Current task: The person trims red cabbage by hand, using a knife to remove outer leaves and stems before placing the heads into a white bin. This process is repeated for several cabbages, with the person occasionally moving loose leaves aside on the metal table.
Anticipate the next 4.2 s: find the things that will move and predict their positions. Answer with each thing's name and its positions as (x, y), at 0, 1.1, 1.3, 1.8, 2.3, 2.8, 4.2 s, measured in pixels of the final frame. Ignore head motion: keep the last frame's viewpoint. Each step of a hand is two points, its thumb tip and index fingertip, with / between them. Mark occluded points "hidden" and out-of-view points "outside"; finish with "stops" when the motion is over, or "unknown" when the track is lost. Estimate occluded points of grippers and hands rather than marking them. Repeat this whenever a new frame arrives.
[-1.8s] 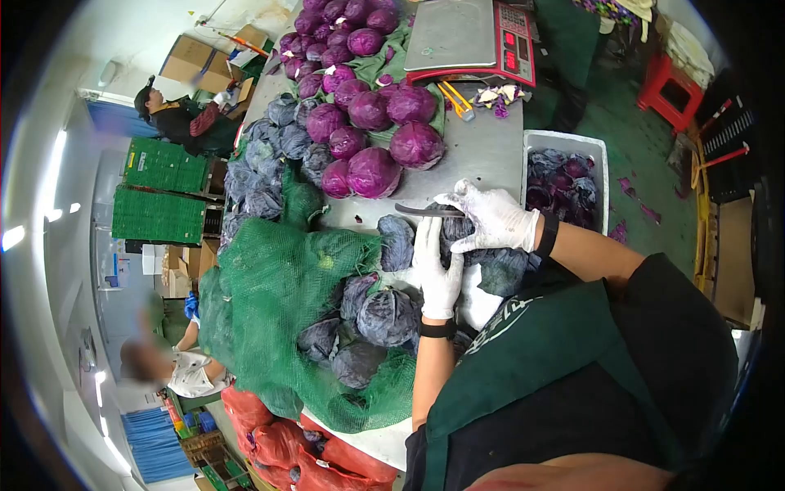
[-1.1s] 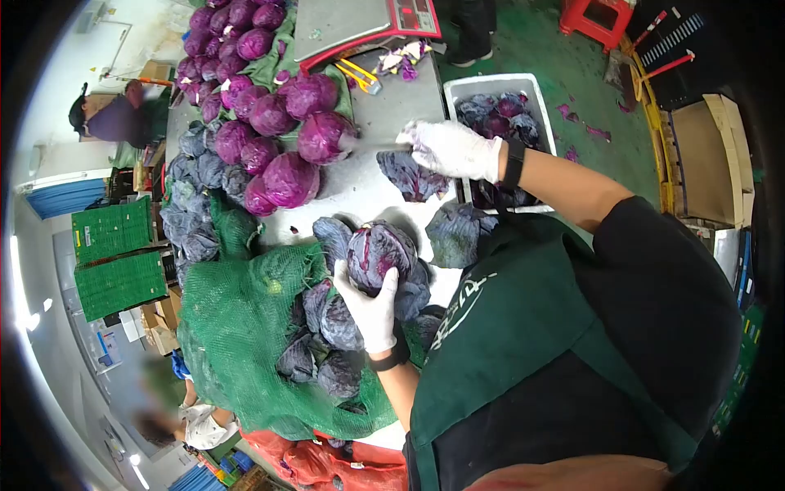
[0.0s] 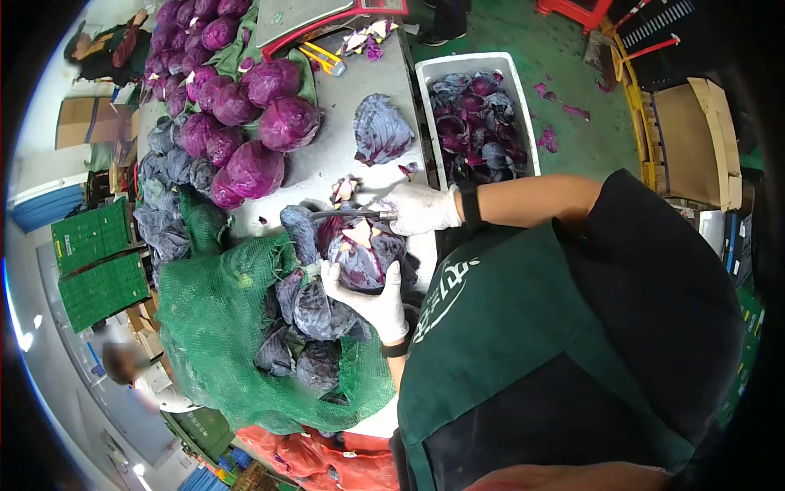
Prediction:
knife: (350, 214) (347, 215) (352, 153) (352, 171) (353, 191) (354, 212) (360, 161)
red cabbage: (365, 254) (361, 231) (370, 229) (367, 247) (367, 242) (362, 245) (367, 251)
blue-grey cabbage leaf: (381, 129) (381, 129) (381, 129) (381, 129) (389, 78) hidden hidden
left hand: (397, 262)/(331, 261) (393, 226)/(326, 223) (402, 235)/(334, 227) (400, 262)/(326, 251) (400, 258)/(332, 240) (408, 256)/(347, 229) (401, 266)/(329, 250)
right hand: (393, 227)/(379, 217) (383, 202)/(358, 190) (379, 165)/(375, 166) (371, 203)/(355, 182) (370, 157)/(378, 155) (387, 229)/(378, 203) (390, 181)/(387, 169)

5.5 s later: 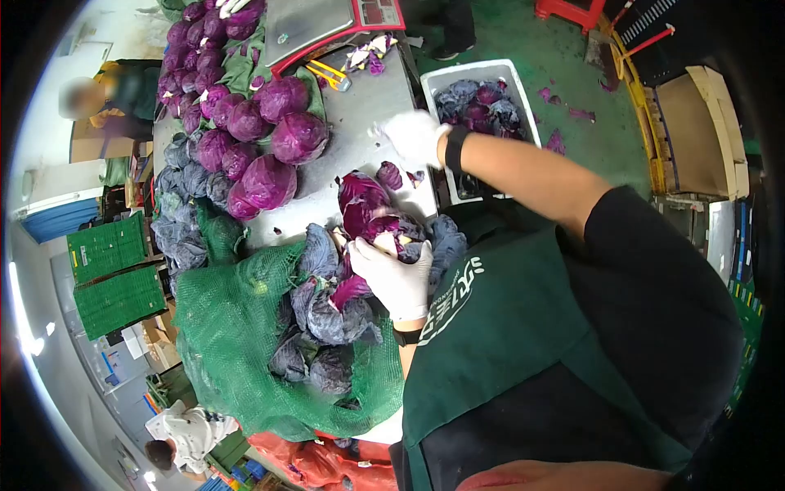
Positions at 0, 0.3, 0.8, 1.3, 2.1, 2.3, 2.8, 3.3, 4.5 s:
knife: hidden (359, 228) (363, 207) (363, 221) (363, 242) (363, 186) (368, 226) (365, 220) (330, 211)
red cabbage: (394, 242) (393, 248) (395, 252) (391, 254) (396, 261) (396, 260) (395, 261) (387, 272) (376, 259)
left hand: (425, 245)/(355, 235) (423, 253)/(352, 235) (424, 264)/(360, 248) (423, 268)/(358, 251) (426, 278)/(364, 253) (426, 282)/(370, 255) (427, 281)/(365, 257) (420, 288)/(354, 274) (404, 268)/(336, 269)
right hand: (385, 145)/(380, 140) (385, 230)/(373, 210) (381, 238)/(385, 223) (401, 200)/(404, 197) (379, 235)/(380, 221) (384, 187)/(390, 180) (397, 238)/(401, 229) (386, 236)/(379, 221) (364, 217)/(367, 209)

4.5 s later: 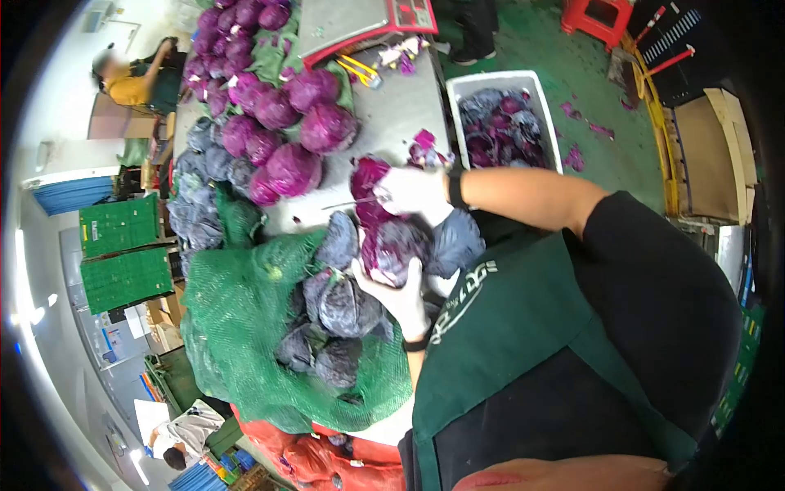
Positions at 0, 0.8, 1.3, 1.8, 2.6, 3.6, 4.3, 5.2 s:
knife: (353, 203) (390, 226) (376, 192) (378, 201) (390, 216) (369, 210) (333, 193) (297, 96)
red cabbage: (396, 252) (394, 233) (390, 221) (401, 227) (399, 240) (374, 243) (355, 244) (277, 132)
left hand: (423, 263)/(355, 259) (421, 233)/(362, 224) (414, 220)/(362, 207) (438, 240)/(384, 206) (426, 251)/(366, 229) (391, 250)/(335, 239) (324, 268)/(350, 233) (393, 256)/(353, 238)
right hand: (386, 210)/(390, 204) (426, 217)/(393, 195) (416, 192)/(382, 181) (407, 215)/(397, 188) (417, 199)/(416, 206) (400, 218)/(396, 201) (389, 239)/(356, 187) (320, 124)/(309, 124)

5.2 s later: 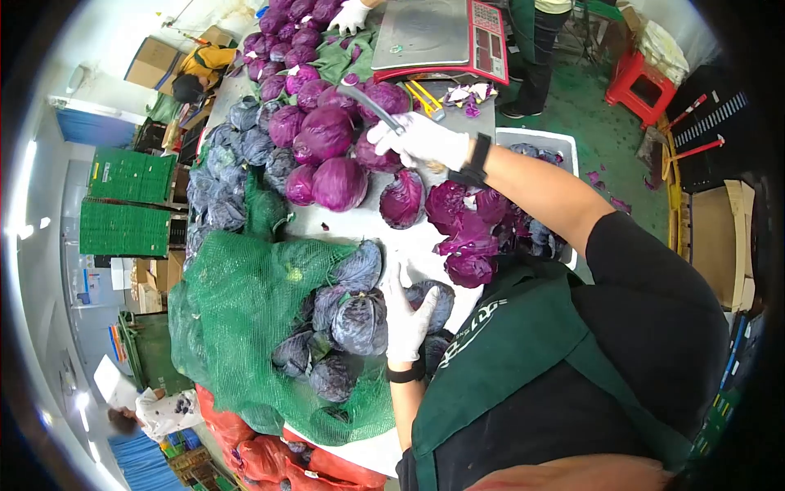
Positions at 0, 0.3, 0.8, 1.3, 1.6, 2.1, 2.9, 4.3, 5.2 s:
knife: (374, 108) (410, 125) (365, 118) (402, 235) (400, 244) (396, 258) (435, 223) (435, 222) (396, 214)
red cabbage: (362, 323) (362, 323) (362, 323) (362, 323) (362, 323) (364, 322) (407, 260) (400, 286) (414, 298)
red cabbage: (340, 184) (341, 210) (337, 183) (340, 188) stops
purple cabbage leaf: (401, 199) (401, 199) (401, 199) (412, 218) (488, 169) hidden hidden hidden hidden
left hand: (426, 287)/(391, 261) (369, 216)/(304, 200) (344, 178)/(298, 177) (455, 304)/(423, 265) (489, 259)/(457, 221) (344, 333)/(344, 336) (417, 267)/(376, 244) (410, 294)/(361, 282) (431, 322)/(383, 301)
right hand: (391, 143)/(377, 140) (423, 159)/(405, 127) (393, 135)/(381, 118) (437, 226)/(421, 223) (518, 186)/(493, 182) (426, 280)/(403, 265) (465, 243)/(454, 228) (452, 241)/(450, 241) (417, 223)/(414, 221)

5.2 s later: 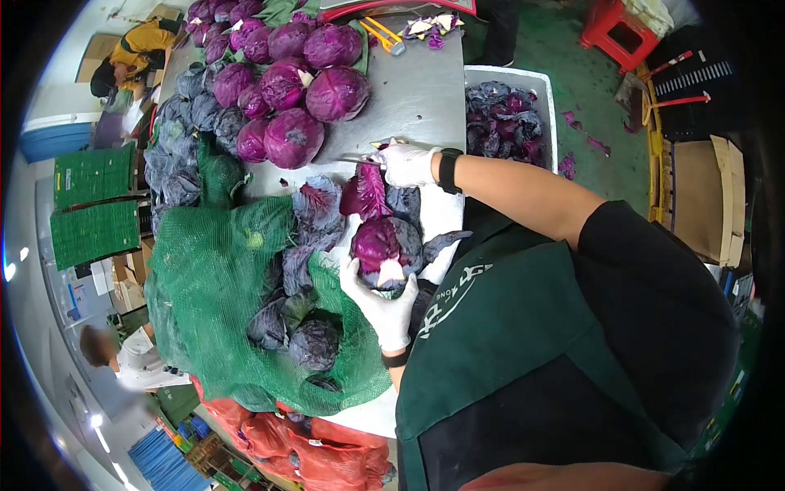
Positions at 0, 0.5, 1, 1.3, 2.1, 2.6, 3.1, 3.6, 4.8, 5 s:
knife: (358, 160) (358, 242) (383, 158) (378, 206) (373, 216) (399, 143) (382, 219) (382, 209) (363, 206) (374, 221)
red cabbage: (385, 250) (382, 253) (377, 247) (390, 244) (393, 233) (390, 263) (390, 247) (400, 224) (394, 258) (394, 254)
blue-grey cabbage leaf: (404, 203) (404, 203) (404, 203) (404, 203) (404, 203) (422, 88) (463, 55) stops
left hand: (408, 275)/(351, 257) (407, 274)/(349, 250) (396, 259)/(342, 250) (418, 260)/(357, 238) (426, 241)/(356, 228) (417, 282)/(349, 263) (418, 266)/(352, 241) (428, 230)/(363, 214) (422, 273)/(357, 259) (418, 262)/(356, 250)
right hand: (382, 166)/(379, 165) (392, 247)/(378, 217) (411, 180)/(405, 173) (413, 217)/(392, 199) (425, 220)/(414, 210) (429, 167)/(408, 163) (423, 229)/(386, 200) (420, 210)/(403, 193) (389, 237)/(395, 228) (392, 229)/(400, 221)

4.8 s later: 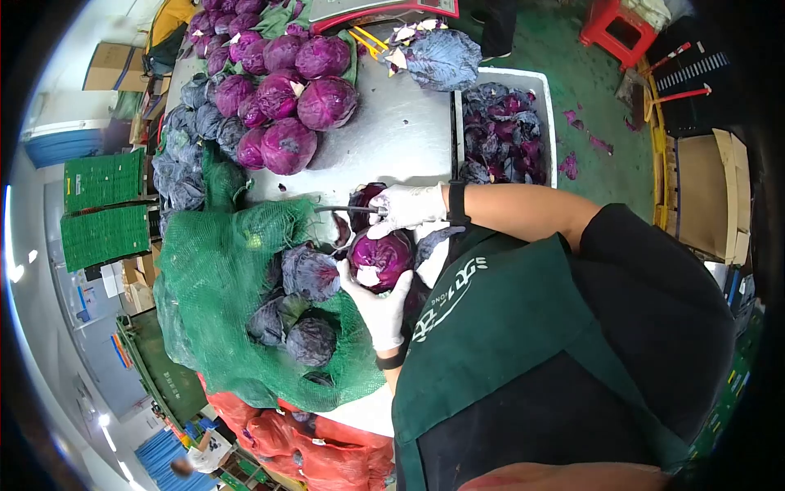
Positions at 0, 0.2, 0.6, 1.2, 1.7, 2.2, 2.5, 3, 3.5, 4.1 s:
knife: (350, 209) (360, 222) (363, 155) (353, 182) (346, 181) (397, 128) (347, 169) (354, 181) (360, 160) (351, 186)
red cabbage: (380, 258) (379, 254) (361, 260) (363, 239) (359, 238) (333, 250) (331, 260) (361, 242) (366, 244) (369, 224)
purple cabbage leaf: (367, 200) (367, 200) (381, 190) (381, 159) stops
purple cabbage leaf: hidden hidden hidden hidden hidden (407, 181) (411, 114) (433, 109) (433, 109) hidden
left hand: (407, 272)/(345, 258) (403, 261)/(344, 250) (360, 278)/(331, 260) (393, 255)/(324, 238) (389, 255)/(319, 241) (308, 288)/(316, 242) (297, 305)/(312, 249) (338, 284)/(329, 241) (414, 289)/(312, 230) (410, 247)/(327, 215)
right hand: (374, 237)/(381, 229) (377, 230)/(385, 222) (391, 174)/(396, 165) (385, 217)/(382, 211) (379, 219)/(389, 210) (420, 165)/(425, 162) (373, 197)/(367, 189) (379, 236)/(348, 199) (384, 217)/(367, 202) (396, 249)/(356, 182)

